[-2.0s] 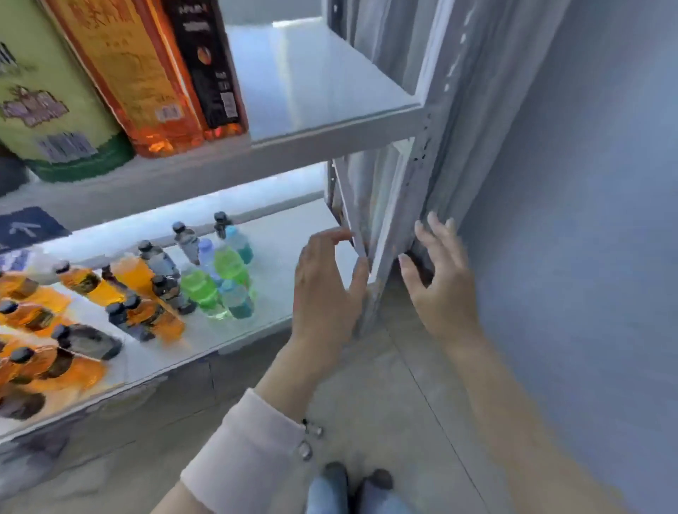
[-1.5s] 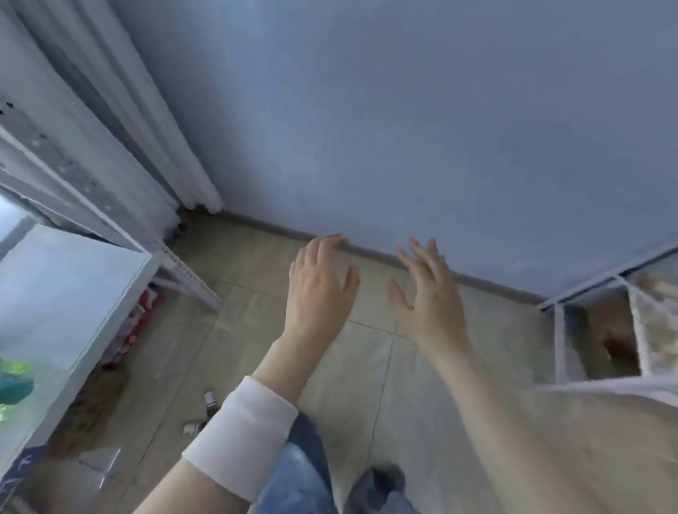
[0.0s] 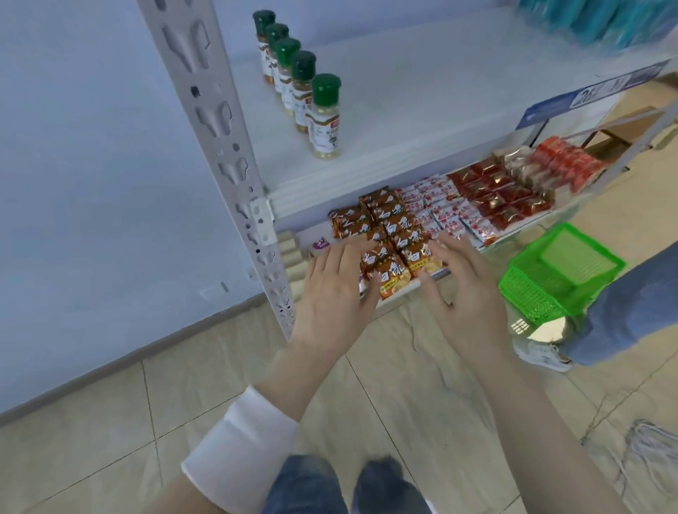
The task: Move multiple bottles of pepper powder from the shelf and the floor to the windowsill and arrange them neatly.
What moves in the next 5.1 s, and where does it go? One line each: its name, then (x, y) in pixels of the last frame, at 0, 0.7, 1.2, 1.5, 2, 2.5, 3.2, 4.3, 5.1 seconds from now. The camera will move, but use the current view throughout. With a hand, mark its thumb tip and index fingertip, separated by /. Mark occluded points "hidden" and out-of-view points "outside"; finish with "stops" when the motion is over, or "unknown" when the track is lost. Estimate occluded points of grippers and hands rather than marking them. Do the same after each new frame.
white pepper bottle with bright green cap: (325, 117) (325, 117) (320, 120) (293, 111) (307, 110) (282, 211) hidden hidden hidden
tan pepper bottle with dark green cap: (303, 92) (303, 92) (303, 92) (301, 98) (326, 89) (303, 152) outside hidden hidden
left hand: (376, 270)/(368, 248) (340, 141)/(304, 123) (335, 139)/(302, 131) (311, 129)/(284, 123) (324, 123)/(302, 126) (302, 216)/(272, 229) unknown
right hand: (420, 269)/(427, 245) (391, 116)/(387, 92) (325, 113)/(321, 90) (304, 120)/(301, 98) (325, 114)/(324, 96) (315, 190)/(305, 166) outside unknown

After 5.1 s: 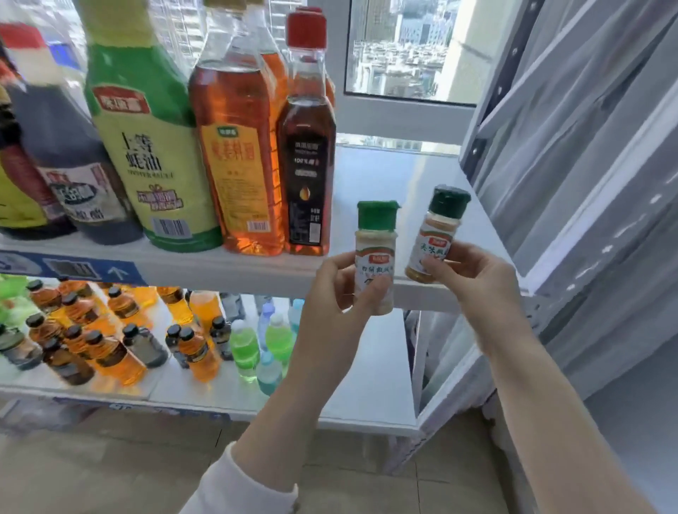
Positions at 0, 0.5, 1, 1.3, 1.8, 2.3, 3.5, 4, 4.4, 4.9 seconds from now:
white pepper bottle with bright green cap: (374, 256) (387, 183) (377, 179) (376, 177) (375, 171) (382, 161) (367, 145) (361, 148) hidden hidden
tan pepper bottle with dark green cap: (436, 234) (382, 141) (363, 138) (363, 138) (370, 123) (370, 123) (370, 123) (370, 123) hidden hidden
left hand: (397, 274)/(372, 258) (404, 195)/(381, 194) (390, 193)/(374, 190) (390, 189)/(374, 188) (387, 181)/(371, 179) (389, 175)/(364, 164) (385, 191)/(360, 172) (405, 260)/(388, 219) (320, 484)/(316, 417) outside
right hand: (420, 258)/(427, 239) (371, 160)/(378, 150) (353, 154)/(362, 142) (355, 155)/(364, 142) (380, 107)/(375, 123) (388, 140)/(380, 134) (366, 131)/(381, 118) (418, 210)/(434, 191) (366, 473)/(389, 441) outside

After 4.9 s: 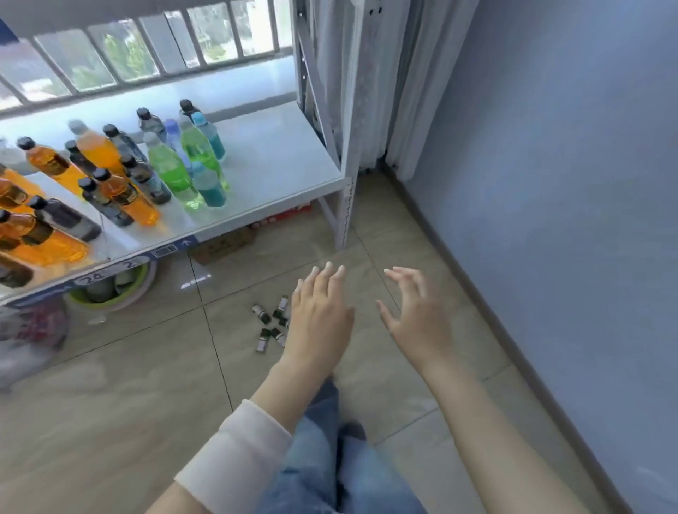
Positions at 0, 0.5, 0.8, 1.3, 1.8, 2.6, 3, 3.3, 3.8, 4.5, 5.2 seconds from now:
left hand: (350, 301)/(339, 259) (409, 479)/(420, 420) outside outside unknown
right hand: (376, 304)/(384, 275) outside/(465, 476) outside outside unknown

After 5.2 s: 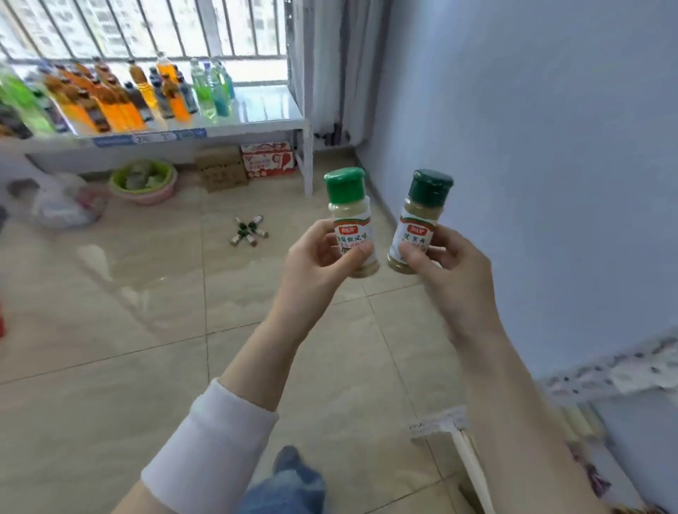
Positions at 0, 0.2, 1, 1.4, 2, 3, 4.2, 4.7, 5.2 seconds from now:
white pepper bottle with bright green cap: (352, 223) (255, 200) (232, 67) (207, 19) outside outside outside outside outside
brown pepper bottle with dark green cap: (420, 221) (310, 193) (262, 62) (232, 17) outside outside outside stops
left hand: (372, 245)/(364, 229) (267, 215)/(261, 206) (238, 67)/(234, 65) (211, 14)/(209, 15) outside outside outside outside outside
right hand: (398, 245)/(407, 223) (297, 212)/(304, 196) (256, 73)/(258, 68) (226, 25)/(232, 25) outside outside outside outside outside

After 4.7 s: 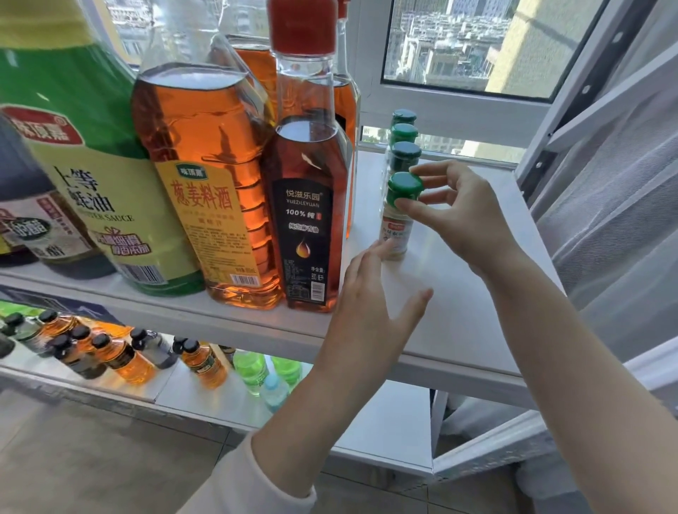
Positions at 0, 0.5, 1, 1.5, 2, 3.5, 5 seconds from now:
left hand: (432, 283)/(401, 228) (412, 353)/(401, 292) outside outside unknown
right hand: (394, 197)/(411, 168) (446, 283)/(478, 248) outside outside unknown

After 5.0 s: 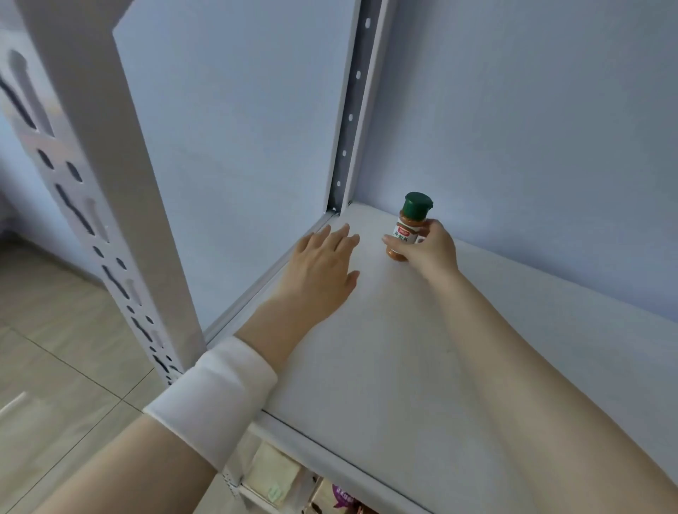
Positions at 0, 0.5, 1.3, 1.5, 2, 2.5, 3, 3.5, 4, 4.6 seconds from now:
orange pepper bottle with dark green cap: (408, 226) (422, 248) (244, 471) (29, 478) outside outside outside outside outside outside
left hand: (358, 263)/(357, 223) (366, 288)/(367, 245) outside/(141, 501) outside outside outside outside outside outside outside
right hand: (384, 234)/(411, 220) (397, 256)/(414, 244) outside outside outside outside outside outside outside outside

